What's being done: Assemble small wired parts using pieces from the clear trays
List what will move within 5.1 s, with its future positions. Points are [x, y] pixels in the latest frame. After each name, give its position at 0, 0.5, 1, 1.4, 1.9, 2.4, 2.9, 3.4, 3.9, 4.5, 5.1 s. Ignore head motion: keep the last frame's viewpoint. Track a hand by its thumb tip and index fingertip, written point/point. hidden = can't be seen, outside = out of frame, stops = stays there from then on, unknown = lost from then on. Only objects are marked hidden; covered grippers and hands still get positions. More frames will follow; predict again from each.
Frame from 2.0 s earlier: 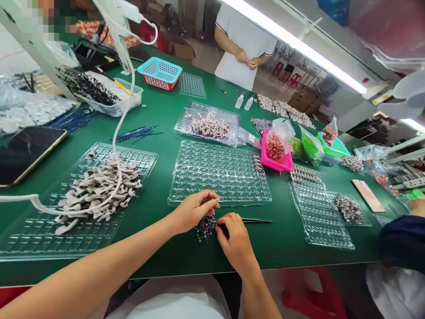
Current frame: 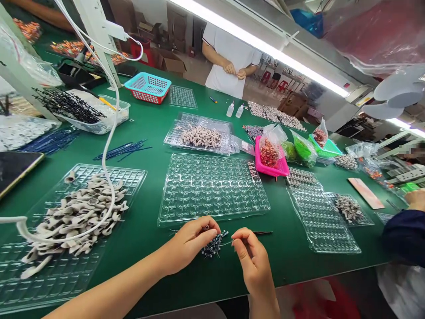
small white earbud shell: [207, 229] [207, 231] [206, 230] [208, 231] [208, 230] [209, 230] [215, 228] [219, 231] [218, 231] [222, 233] [224, 236]
small dark wired component: [229, 243] [223, 238] [221, 237] [221, 241] [224, 239] [226, 239] [232, 234] [229, 235] [227, 235] [224, 236] hidden
left hand: [217, 229]/[219, 238] [222, 235]/[215, 244] [221, 233]/[215, 243] [223, 235]/[213, 242] [224, 235]/[214, 241] [223, 235]/[215, 242] [218, 230]/[223, 232] [222, 237]/[227, 233] [219, 235]/[225, 230] [217, 236]/[229, 228] [218, 239]/[234, 229]
right hand: [238, 240]/[232, 240] [228, 245]/[224, 242] [226, 243]/[224, 241] [225, 246]/[223, 247] [229, 245]/[227, 246] [232, 244]/[229, 244] [238, 242]/[237, 239] [235, 245]/[236, 239] [233, 245]/[233, 239] [226, 242]/[225, 241] [227, 244]/[226, 238]

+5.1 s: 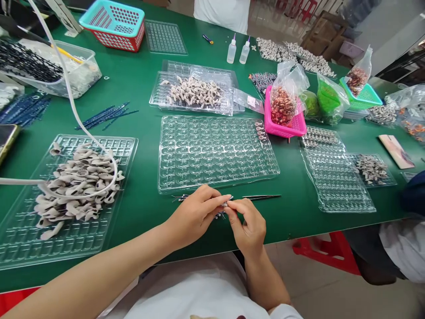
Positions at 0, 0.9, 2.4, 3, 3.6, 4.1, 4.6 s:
small white earbud shell: hidden hidden hidden [264, 135] [251, 164] [208, 174] [213, 173]
left hand: [220, 206]/[237, 197] [218, 207]/[236, 199] [135, 154]/[138, 147] [266, 139]/[262, 133] [253, 160]/[247, 161] [210, 175]/[216, 179] [211, 179]/[216, 177]
right hand: [229, 210]/[227, 205] [230, 212]/[228, 209] [230, 221]/[224, 216] [243, 220]/[239, 217] [245, 220]/[238, 218] unknown

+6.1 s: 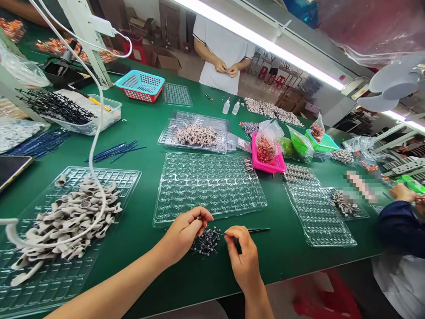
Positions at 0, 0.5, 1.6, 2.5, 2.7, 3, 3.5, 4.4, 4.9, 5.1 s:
small white earbud shell: [200, 219] [217, 235] [201, 231] [203, 231] [203, 231] [206, 231] [212, 228] [217, 232] stops
left hand: [203, 219]/[210, 223] [220, 234]/[217, 242] [220, 234]/[215, 242] [223, 235]/[215, 242] [222, 237]/[215, 242] [221, 235]/[216, 239] [217, 235]/[224, 229] [217, 235]/[225, 230] [218, 236]/[219, 236] [217, 236]/[220, 232]
right hand: [231, 239]/[227, 237] [227, 240]/[223, 235] [226, 245]/[225, 240] [232, 244]/[231, 245] [232, 244]/[230, 245] [233, 243]/[231, 244] [235, 240]/[233, 239] [234, 241]/[231, 241] stops

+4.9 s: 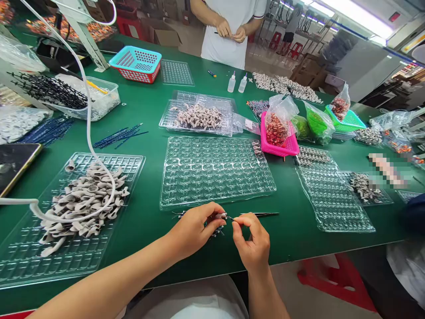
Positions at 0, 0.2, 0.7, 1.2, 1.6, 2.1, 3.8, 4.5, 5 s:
small white earbud shell: [223, 215] [224, 216] [227, 220] [229, 222] [228, 225] [228, 224] hidden hidden hidden
small white earbud shell: hidden hidden hidden hidden hidden hidden hidden [258, 150] [260, 159]
left hand: [224, 220]/[225, 219] [223, 219]/[226, 215] [223, 222]/[230, 219] [224, 224]/[231, 221] [226, 227]/[233, 221] [226, 227]/[232, 222] [130, 173]/[133, 162] [259, 153]/[256, 149] [261, 160]/[256, 161]

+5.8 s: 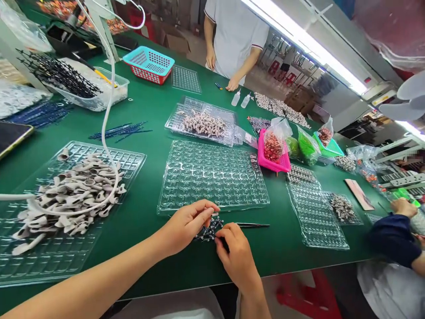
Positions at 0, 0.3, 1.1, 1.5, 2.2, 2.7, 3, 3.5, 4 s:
small white earbud shell: [216, 211] [206, 214] [206, 222] [207, 226] [209, 225] [210, 224] [210, 225] [220, 221] [220, 221]
small dark wired component: hidden [218, 236] [222, 230] [223, 231] [223, 233] [225, 233] [225, 233] [232, 227] [229, 227]
left hand: [214, 208]/[218, 213] [220, 216]/[216, 219] [220, 222]/[212, 234] [222, 228]/[214, 238] [225, 227]/[213, 235] [223, 227]/[213, 235] [223, 228]/[214, 236] [224, 220]/[224, 222] [225, 219]/[220, 224]
right hand: [221, 238]/[216, 238] [226, 241]/[222, 243] [230, 236]/[231, 231] [227, 238]/[227, 231] [228, 239]/[227, 238] [231, 240]/[229, 239] [230, 239]/[228, 240] [236, 236]/[235, 235] [234, 236]/[233, 235]

